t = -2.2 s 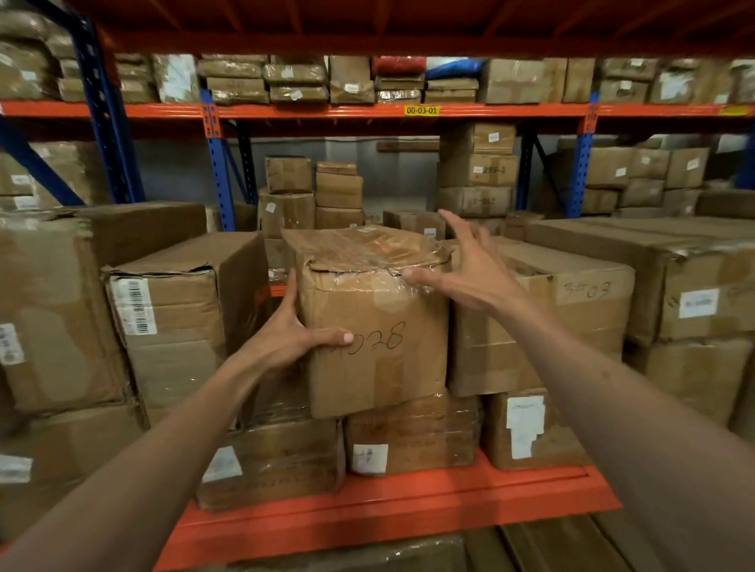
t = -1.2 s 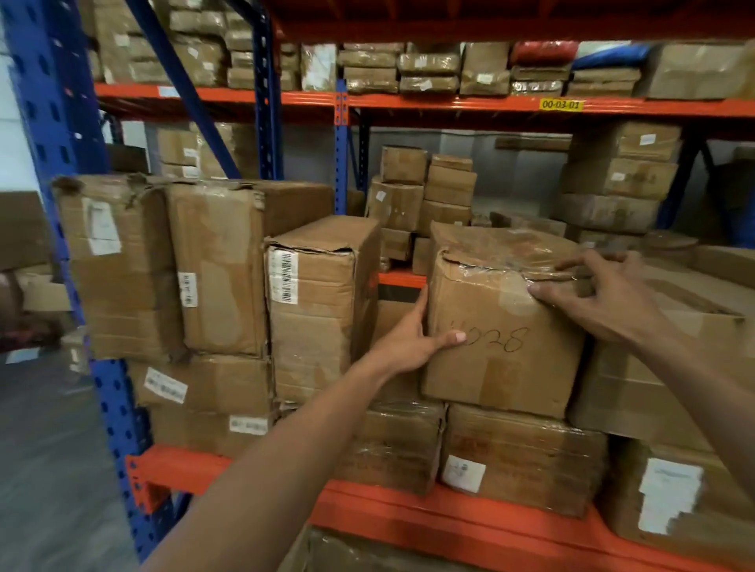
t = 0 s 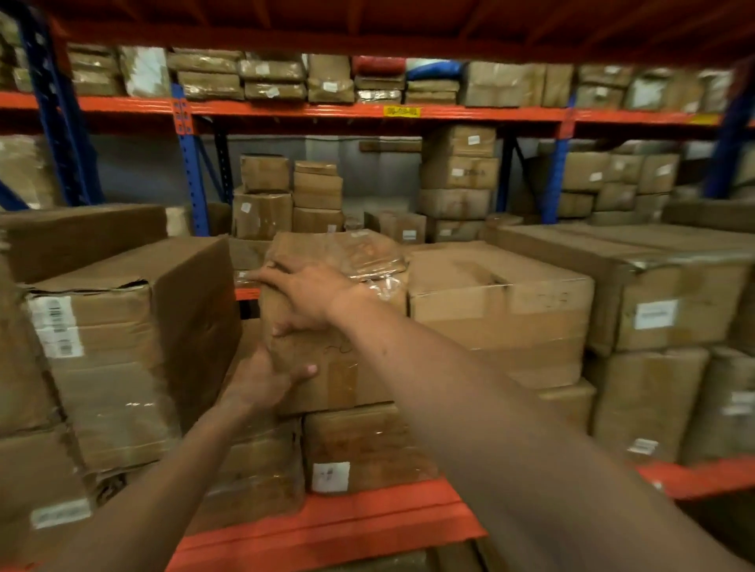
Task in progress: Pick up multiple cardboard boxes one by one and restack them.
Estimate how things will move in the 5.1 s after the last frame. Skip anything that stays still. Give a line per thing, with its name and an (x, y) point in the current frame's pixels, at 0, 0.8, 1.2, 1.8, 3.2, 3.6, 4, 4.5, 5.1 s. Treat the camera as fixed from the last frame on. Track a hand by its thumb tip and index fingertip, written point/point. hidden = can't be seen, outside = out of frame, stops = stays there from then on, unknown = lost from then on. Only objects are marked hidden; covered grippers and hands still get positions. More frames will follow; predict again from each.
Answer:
left hand: (310, 368)/(280, 349) outside outside outside outside outside outside outside outside
right hand: (275, 330)/(247, 271) outside outside outside outside outside outside outside outside

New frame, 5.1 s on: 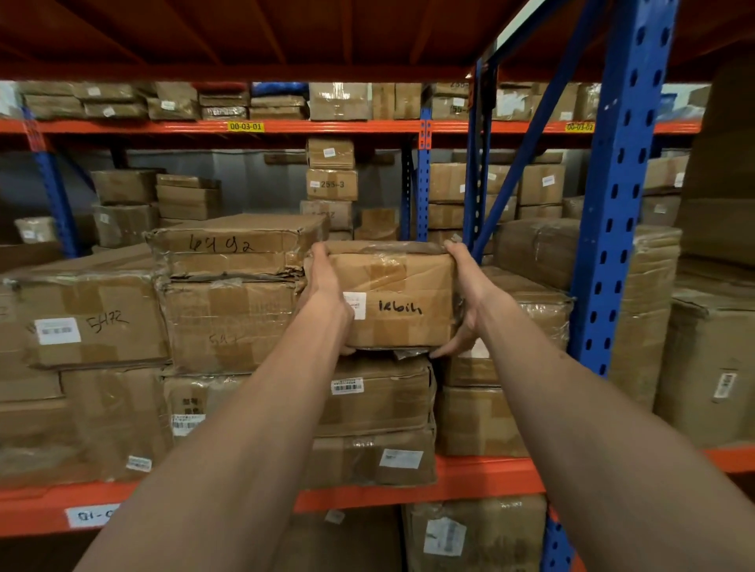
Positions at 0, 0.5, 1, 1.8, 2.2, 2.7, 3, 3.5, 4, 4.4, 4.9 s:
cardboard box marked lebih: (389, 295) (392, 272) (392, 264) (391, 260) (398, 292) (401, 325) (397, 326) (412, 383) (451, 391) (509, 275) (514, 262)
left hand: (335, 242)/(342, 270) (336, 225)/(338, 264) (334, 202)/(345, 231) (369, 232)/(317, 255) (370, 275)/(300, 259) (368, 320)/(311, 289) (365, 326)/(330, 308) (248, 328)/(339, 389) (161, 364)/(326, 392) (368, 190)/(444, 244) (523, 274)/(473, 253)
right hand: (435, 242)/(435, 298) (434, 218)/(435, 246) (433, 204)/(437, 228) (416, 252)/(429, 255) (433, 289)/(449, 278) (446, 314)/(453, 303) (486, 287)/(438, 305) (523, 345)/(445, 403) (726, 421)/(543, 419) (701, 182)/(591, 252) (545, 257)/(595, 235)

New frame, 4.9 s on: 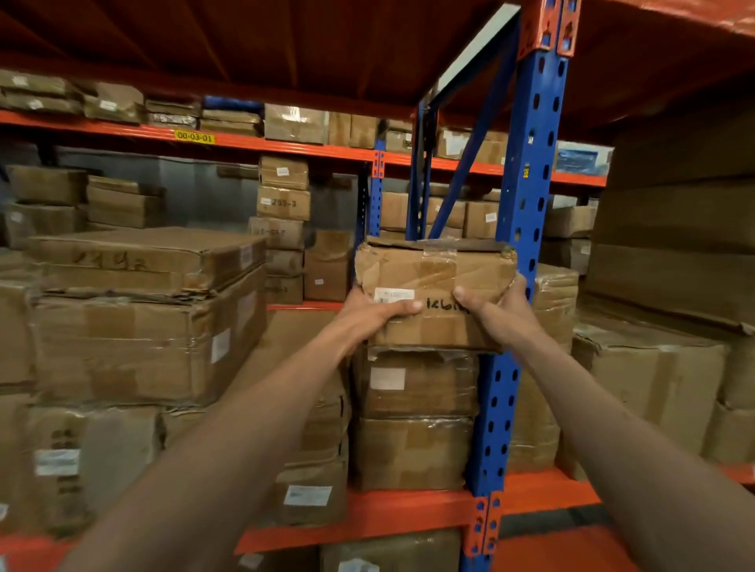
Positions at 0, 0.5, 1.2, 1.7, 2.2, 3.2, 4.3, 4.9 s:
flat cardboard box marked 6492: (147, 259) (147, 259) (147, 259) (251, 270) (307, 274) (384, 265) stops
taped cardboard box with faint number: (142, 344) (142, 344) (161, 350) (242, 348) (281, 353) (333, 345) stops
cardboard box marked 5472: (14, 330) (14, 330) (14, 330) (14, 330) (14, 330) (29, 313) (173, 330) (161, 330)
left hand: (427, 306)/(391, 283) (422, 295)/(392, 280) (40, 281)/(33, 294) (116, 256)/(135, 278) (198, 257)/(244, 273) outside (94, 285)/(95, 287) (63, 277)/(80, 298)
right hand: (451, 291)/(499, 273) (438, 285)/(500, 260) (159, 340)/(253, 287) (266, 307)/(296, 294) (293, 283)/(346, 288) outside/(87, 279) (160, 296)/(192, 319) (112, 347)/(148, 295)

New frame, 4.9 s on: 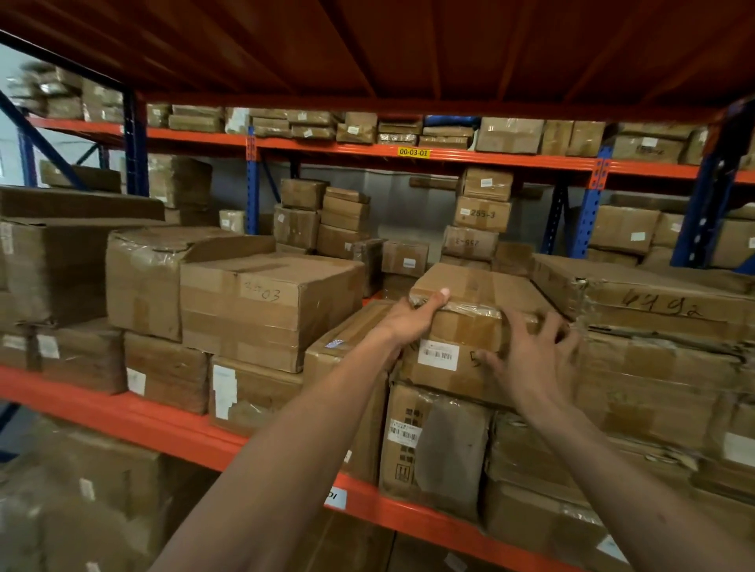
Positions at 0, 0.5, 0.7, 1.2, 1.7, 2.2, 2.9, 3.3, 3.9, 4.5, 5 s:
taped cardboard box marked 4028: (159, 277) (159, 277) (159, 277) (159, 277) (159, 277) (159, 277) (153, 275) (161, 275) (152, 276) (140, 273) (140, 273)
cardboard box marked 5472: (474, 336) (467, 333) (471, 336) (438, 321) (438, 321) (438, 321) (438, 321) (438, 321) (438, 321) hidden hidden
wide cardboard box marked 3503: (265, 307) (265, 307) (265, 307) (246, 302) (251, 303) (239, 301) (127, 275) stops
narrow cardboard box with barcode label: (65, 269) (65, 269) (65, 269) (65, 269) (65, 269) (65, 269) (65, 269) (65, 269) (65, 269) (54, 255) (63, 257)
left hand: (450, 285)/(424, 299) (405, 297)/(398, 304) (284, 282)/(280, 273) (196, 268)/(194, 290) (217, 292)/(213, 280) (220, 297)/(217, 285) (104, 217)/(139, 238) (129, 227)/(157, 240) (122, 230)/(150, 249) (53, 278)/(5, 259) (66, 296)/(35, 244)
right hand: (479, 351)/(507, 308) (471, 349)/(502, 312) (375, 325)/(402, 292) (259, 273)/(312, 270) (317, 277)/(311, 289) (296, 273)/(330, 280) (145, 244)/(198, 230) (196, 240)/(189, 253) (182, 240)/(205, 222) (11, 239)/(37, 208) (40, 245)/(71, 216)

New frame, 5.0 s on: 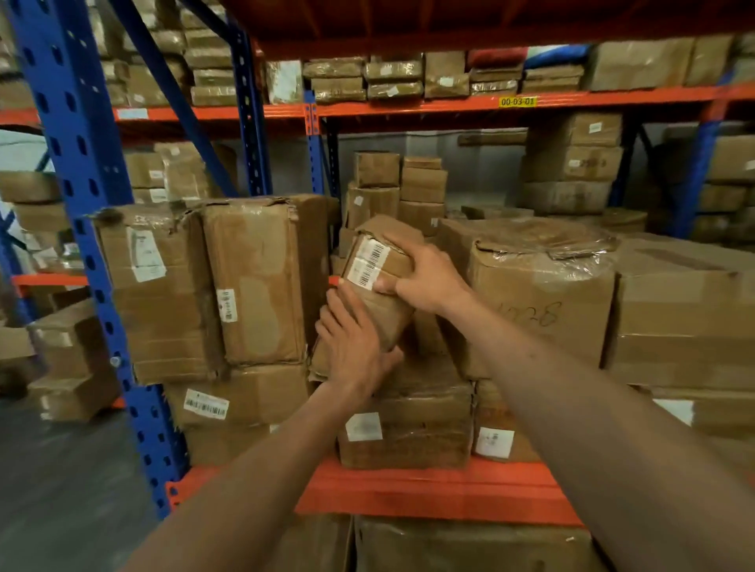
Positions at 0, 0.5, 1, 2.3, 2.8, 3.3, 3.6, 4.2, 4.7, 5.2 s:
narrow cardboard box with barcode label: (372, 295) (391, 332) (391, 336) (391, 359) stops
cardboard box with pale worn patch: (262, 280) (262, 280) (262, 280) (319, 256) (384, 277) (387, 283) (387, 283) (389, 283) (366, 283) (366, 283)
left hand: (401, 352)/(337, 284) (382, 396)/(412, 321) (389, 380)/(382, 309) (326, 320)/(269, 238) (346, 325)/(367, 242) (349, 331)/(368, 242) (348, 332)/(369, 243) (354, 336)/(368, 242) (227, 319)/(81, 291) (227, 346)/(119, 316)
right hand: (374, 284)/(387, 231) (426, 360)/(462, 303) (433, 352)/(434, 315) (366, 250)/(311, 180) (409, 328)/(425, 243) (416, 333)/(428, 247) (416, 335)/(428, 249) (413, 338)/(427, 247) (337, 269)/(304, 174) (137, 265)/(79, 254)

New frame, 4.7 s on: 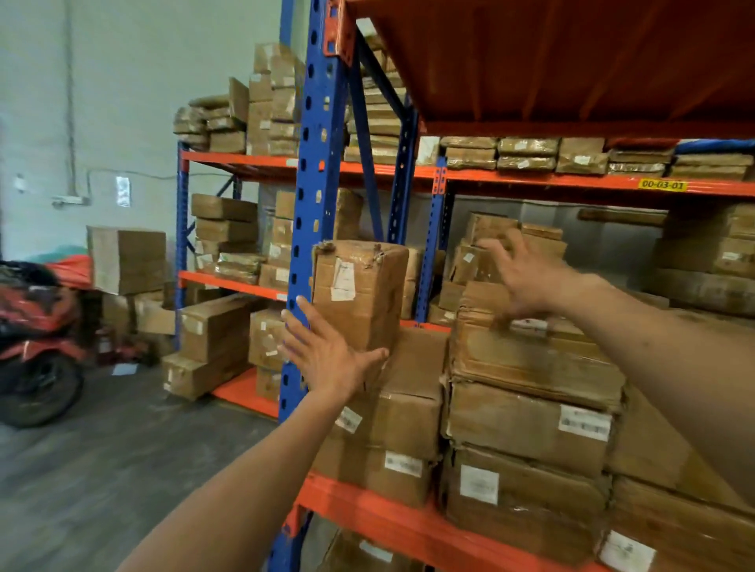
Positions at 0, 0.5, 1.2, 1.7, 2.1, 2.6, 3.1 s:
cardboard box with torn white label: (354, 301) (338, 316) (374, 305) (371, 305) (367, 326) (365, 339) (373, 339)
left hand: (386, 347)/(294, 301) (375, 370)/(302, 324) (358, 358)/(355, 276) (352, 354)/(359, 272) (338, 360)/(378, 291) (342, 381)/(372, 316) (343, 387)/(372, 316)
right hand: (492, 325)/(478, 239) (335, 289)/(299, 273) (421, 330)/(410, 258) (409, 334)/(414, 257) (389, 369)/(417, 307) (398, 393)/(417, 327) (396, 393)/(416, 327)

